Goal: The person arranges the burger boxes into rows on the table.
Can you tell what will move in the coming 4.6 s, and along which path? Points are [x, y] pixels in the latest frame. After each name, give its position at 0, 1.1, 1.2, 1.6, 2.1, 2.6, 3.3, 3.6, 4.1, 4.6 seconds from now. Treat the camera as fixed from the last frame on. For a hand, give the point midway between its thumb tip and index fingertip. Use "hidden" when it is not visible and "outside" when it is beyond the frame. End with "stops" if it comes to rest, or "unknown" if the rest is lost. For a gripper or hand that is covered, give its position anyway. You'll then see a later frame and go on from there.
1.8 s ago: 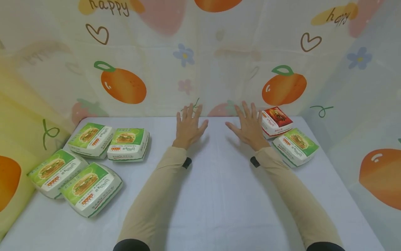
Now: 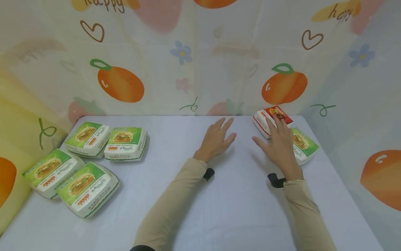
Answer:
green and white burger box: [300, 146] [300, 146] [300, 146] [300, 146] [293, 146] [293, 146] [292, 147] [290, 149] [285, 150] [278, 151]
left hand: [230, 126] [247, 133] [249, 134] [253, 135] [260, 138] [265, 141] [271, 146] [270, 147] [265, 149] [260, 152]
right hand: [256, 128] [290, 137] [292, 138] [297, 144] [300, 148] [298, 151] [300, 153] [298, 154] [292, 154] [285, 154]

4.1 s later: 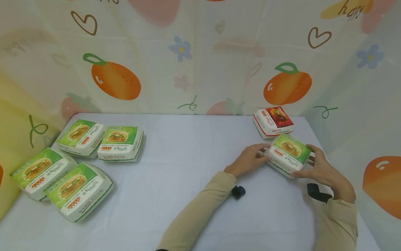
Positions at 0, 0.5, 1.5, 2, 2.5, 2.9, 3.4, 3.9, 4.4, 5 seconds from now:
green and white burger box: [288, 155] [281, 155] [259, 149] [254, 148] [251, 148] [249, 147] [246, 145] [243, 141] [242, 140] [239, 134]
left hand: [266, 152] [260, 155] [240, 151] [234, 151] [232, 153] [230, 152] [227, 150] [224, 148] [224, 148] [221, 141]
right hand: [294, 158] [287, 157] [266, 150] [260, 149] [258, 150] [256, 150] [254, 147] [251, 146] [251, 145] [248, 139]

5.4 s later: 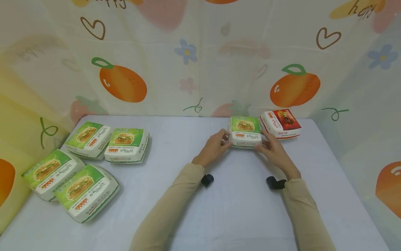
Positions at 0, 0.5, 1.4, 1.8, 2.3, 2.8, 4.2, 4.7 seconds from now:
left hand: [227, 140] [227, 136] [227, 135] [226, 134] [225, 130] [233, 126] [274, 130] [273, 132]
right hand: [253, 137] [252, 134] [253, 134] [255, 134] [260, 134] [269, 132] [287, 129] [288, 127]

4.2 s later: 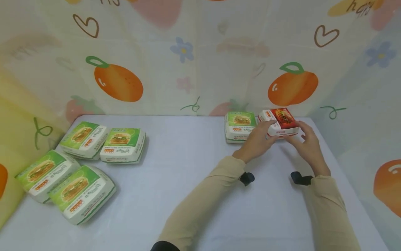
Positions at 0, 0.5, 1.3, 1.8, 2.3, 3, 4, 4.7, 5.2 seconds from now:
red and white burger box: [279, 123] [279, 123] [284, 131] [284, 136] [284, 138] [287, 141] [287, 152] [283, 156] [274, 160]
left hand: [272, 129] [271, 131] [275, 143] [278, 152] [277, 154] [270, 140] [266, 150] [261, 154] [253, 157]
right hand: [285, 128] [286, 126] [290, 134] [292, 139] [291, 139] [295, 142] [294, 147] [290, 151] [282, 153]

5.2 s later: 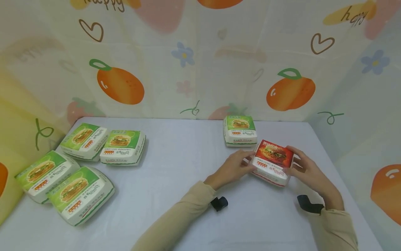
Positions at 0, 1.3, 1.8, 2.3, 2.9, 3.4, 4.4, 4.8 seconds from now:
red and white burger box: [272, 163] [251, 170] [249, 169] stops
left hand: [252, 161] [233, 172] [231, 174] [231, 175] [232, 173] [232, 172] [233, 169] [231, 167]
right hand: [280, 156] [257, 160] stops

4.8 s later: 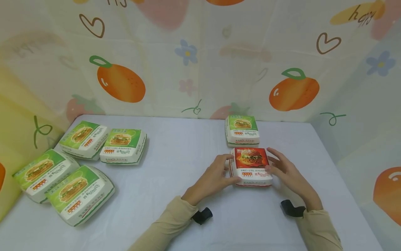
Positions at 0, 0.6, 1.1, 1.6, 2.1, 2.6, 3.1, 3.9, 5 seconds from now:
left hand: [234, 168] [217, 157] [221, 163] [236, 171] [226, 167] [205, 157] [185, 149] [151, 139] [121, 134]
right hand: [261, 156] [254, 153] [249, 158] [251, 159] [251, 158] [248, 153] [229, 151] [198, 152] [166, 152]

